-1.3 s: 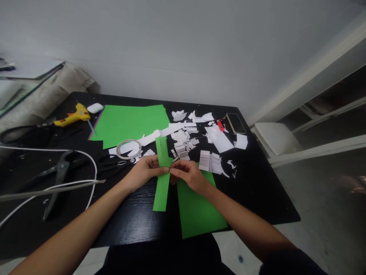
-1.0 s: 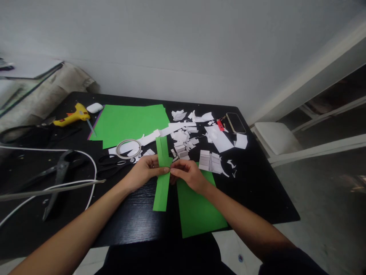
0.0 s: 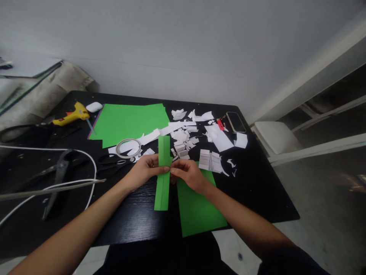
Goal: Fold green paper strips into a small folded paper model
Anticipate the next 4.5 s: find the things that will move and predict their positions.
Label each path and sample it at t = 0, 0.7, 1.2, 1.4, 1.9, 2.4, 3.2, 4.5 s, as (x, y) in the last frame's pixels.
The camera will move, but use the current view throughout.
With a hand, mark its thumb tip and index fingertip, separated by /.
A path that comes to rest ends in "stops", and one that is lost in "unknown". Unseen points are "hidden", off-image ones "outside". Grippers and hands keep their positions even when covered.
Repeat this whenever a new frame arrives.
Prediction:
long creased green paper strip: (164, 171) (164, 171) (166, 169) (168, 168) (168, 169) (162, 178) (165, 181) (165, 184)
left hand: (172, 170)/(172, 165) (172, 169)/(171, 166) (169, 164)/(166, 163) (169, 165)/(165, 164) (167, 163)/(168, 164) (168, 166)/(168, 165) (169, 166)/(166, 170) (170, 171)/(166, 175)
right hand: (168, 170)/(170, 170) (168, 170)/(170, 170) (170, 167)/(172, 168) (173, 165)/(172, 165) (173, 165)/(173, 163) (171, 167)/(171, 165) (168, 168)/(170, 170) (167, 173)/(171, 173)

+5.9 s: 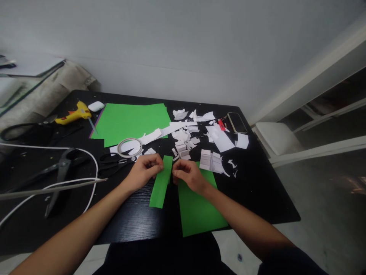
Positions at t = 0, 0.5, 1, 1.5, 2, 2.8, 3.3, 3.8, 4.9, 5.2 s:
left hand: (165, 166)/(160, 171) (166, 169)/(162, 172) (166, 167)/(162, 171) (169, 165)/(165, 171) (170, 163)/(165, 170) (172, 164)/(168, 168) (173, 163)/(169, 167) (173, 164)/(169, 167) (172, 160)/(167, 164) (171, 160)/(166, 163)

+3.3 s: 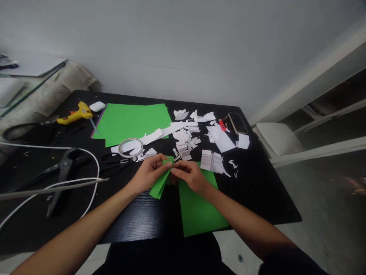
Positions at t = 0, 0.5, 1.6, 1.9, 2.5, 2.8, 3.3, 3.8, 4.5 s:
right hand: (170, 170)/(169, 172) (170, 170)/(171, 173) (171, 173)/(173, 170) (171, 173)/(175, 168) (173, 171)/(175, 170) (172, 170)/(175, 168) (175, 168)/(174, 168) (174, 165)/(174, 165) (173, 164)/(172, 165)

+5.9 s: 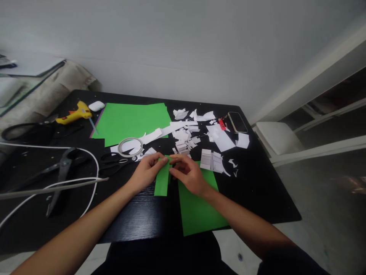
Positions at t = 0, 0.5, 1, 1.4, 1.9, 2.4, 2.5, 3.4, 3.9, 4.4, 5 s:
long creased green paper strip: (162, 176) (162, 178) (170, 166) (171, 170) (170, 175) (170, 177) (170, 177) (171, 173) (174, 169) (180, 158) (180, 156)
left hand: (171, 158)/(166, 166) (172, 160)/(167, 169) (166, 156)/(166, 168) (174, 166)/(169, 166) (173, 165)/(169, 165) (172, 164)/(168, 162) (172, 164)/(168, 162) (167, 169)/(170, 165) (171, 173)/(175, 168) (172, 165)/(165, 157) (171, 162)/(168, 161)
right hand: (169, 171)/(169, 158) (170, 170)/(170, 162) (172, 164)/(175, 165) (172, 165)/(174, 163) (171, 165)/(174, 165) (171, 165)/(174, 164) (171, 166)/(173, 164) (174, 163)/(177, 159) (177, 160)/(180, 156) (173, 168)/(173, 165) (170, 168)/(172, 164)

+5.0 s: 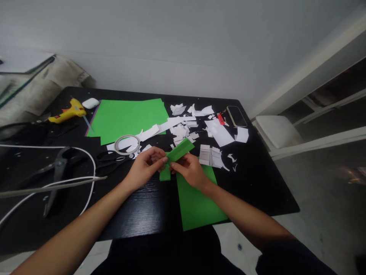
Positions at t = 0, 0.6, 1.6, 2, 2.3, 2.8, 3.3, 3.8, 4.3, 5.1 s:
long creased green paper strip: (178, 152) (176, 149) (175, 166) (173, 168) (172, 168) (177, 164) (171, 161) (171, 157) (173, 159) (170, 162)
left hand: (169, 159)/(166, 157) (169, 157)/(165, 159) (167, 160)/(168, 154) (167, 161)/(167, 154) (167, 161)/(167, 154) (168, 158)/(167, 154) (169, 162)/(166, 155) (167, 159)/(166, 154) (167, 160)/(166, 153) (162, 164)/(168, 162)
right hand: (167, 165)/(170, 161) (168, 163)/(172, 158) (176, 156)/(173, 153) (176, 158)/(172, 151) (176, 159)/(172, 150) (172, 160)/(172, 155) (172, 158)/(173, 158) (167, 165)/(170, 158) (169, 162)/(173, 156) (169, 162)/(170, 162)

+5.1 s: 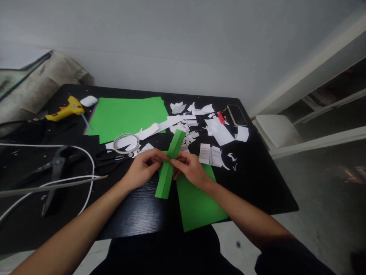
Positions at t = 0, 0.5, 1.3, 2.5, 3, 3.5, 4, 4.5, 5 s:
long creased green paper strip: (170, 161) (176, 149) (158, 139) (167, 157) (169, 155) (170, 154) (166, 152) (166, 153) (171, 160)
left hand: (162, 163)/(168, 161) (169, 167)/(169, 165) (154, 144)/(153, 150) (167, 162)/(169, 161) (163, 158)/(167, 154) (165, 157)/(167, 153) (162, 154)/(165, 154) (161, 154)/(164, 153) (167, 161)/(164, 157)
right hand: (169, 161)/(170, 161) (169, 160)/(171, 162) (171, 163)/(169, 162) (170, 162)/(176, 157) (173, 159)/(173, 156) (172, 160)/(171, 156) (172, 159)/(172, 156) (171, 160)/(171, 158) (171, 158)/(175, 154)

